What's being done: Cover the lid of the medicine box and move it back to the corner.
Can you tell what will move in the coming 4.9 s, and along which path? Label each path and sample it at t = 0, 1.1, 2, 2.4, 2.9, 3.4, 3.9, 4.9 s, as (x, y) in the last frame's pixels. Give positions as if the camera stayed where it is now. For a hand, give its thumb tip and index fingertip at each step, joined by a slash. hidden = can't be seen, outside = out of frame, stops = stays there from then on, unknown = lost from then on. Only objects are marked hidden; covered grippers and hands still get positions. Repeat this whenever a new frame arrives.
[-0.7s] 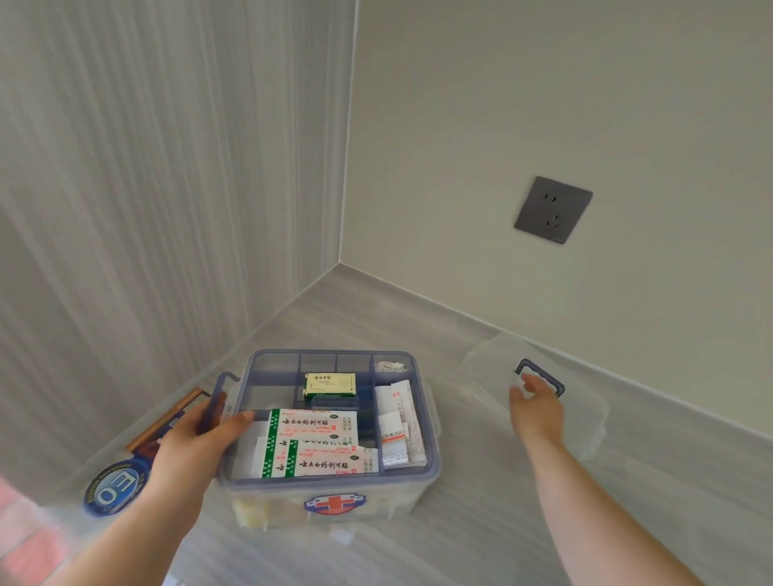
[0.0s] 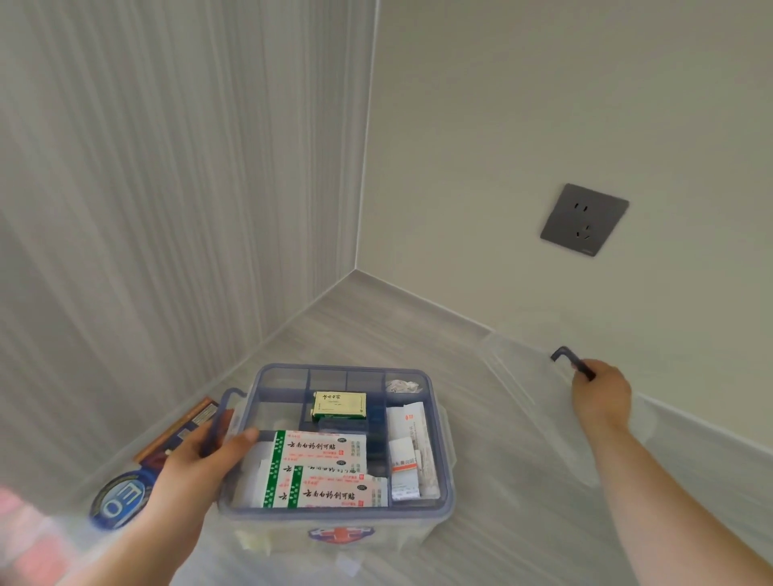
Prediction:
clear plastic medicine box: (341, 457) (360, 460) (359, 457) (357, 455) (354, 455) (346, 441) (334, 355) (348, 321)
clear box lid with blue handle: (564, 399) (352, 425) (355, 430) (353, 429) (351, 427) (343, 413) (329, 333) (360, 290)
left hand: (257, 429)/(250, 406) (238, 432)/(252, 427) (245, 428)/(245, 390) (246, 425)/(249, 391) (245, 423)/(252, 380) (276, 418)/(267, 362) (323, 344)/(332, 345) (396, 446)/(420, 450)
right hand: (589, 373)/(575, 368) (336, 398)/(321, 381) (324, 392)/(335, 356) (416, 398)/(459, 370) (423, 407)/(440, 399) (412, 370)/(406, 354) (393, 287)/(414, 273) (605, 558)/(606, 522)

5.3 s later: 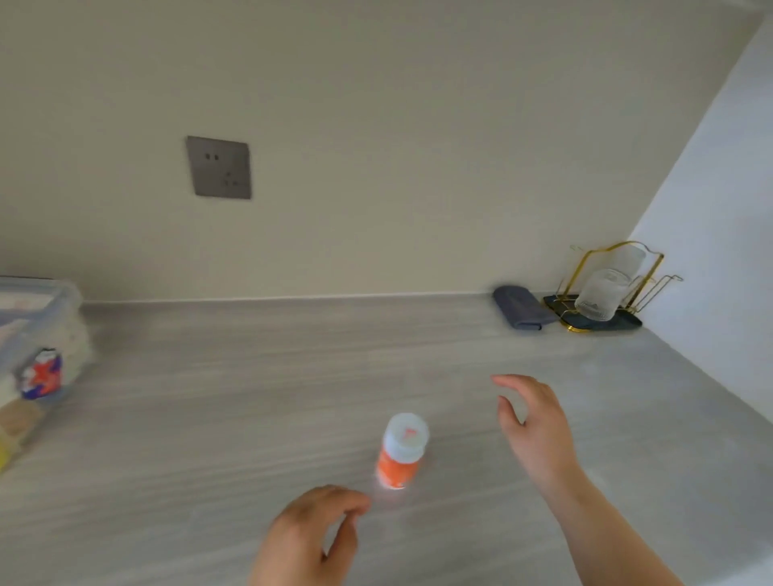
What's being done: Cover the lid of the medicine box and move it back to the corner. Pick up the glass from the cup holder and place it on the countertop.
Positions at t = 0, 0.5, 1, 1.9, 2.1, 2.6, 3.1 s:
textured clear drinking glass: (601, 295) (601, 295) (601, 292) (632, 279) (601, 316) (540, 406) (492, 417)
left hand: (360, 516)/(374, 497) (496, 413)/(500, 407) (506, 370)/(472, 361) (607, 344)/(605, 332) (630, 337)/(616, 334) (560, 425)/(536, 379) (486, 485)/(481, 463)
right hand: (497, 401)/(487, 381) (636, 340)/(630, 311) (592, 291)/(611, 262) (651, 255)/(660, 243) (643, 306)/(603, 299) (557, 448)/(525, 395) (489, 457)/(494, 406)

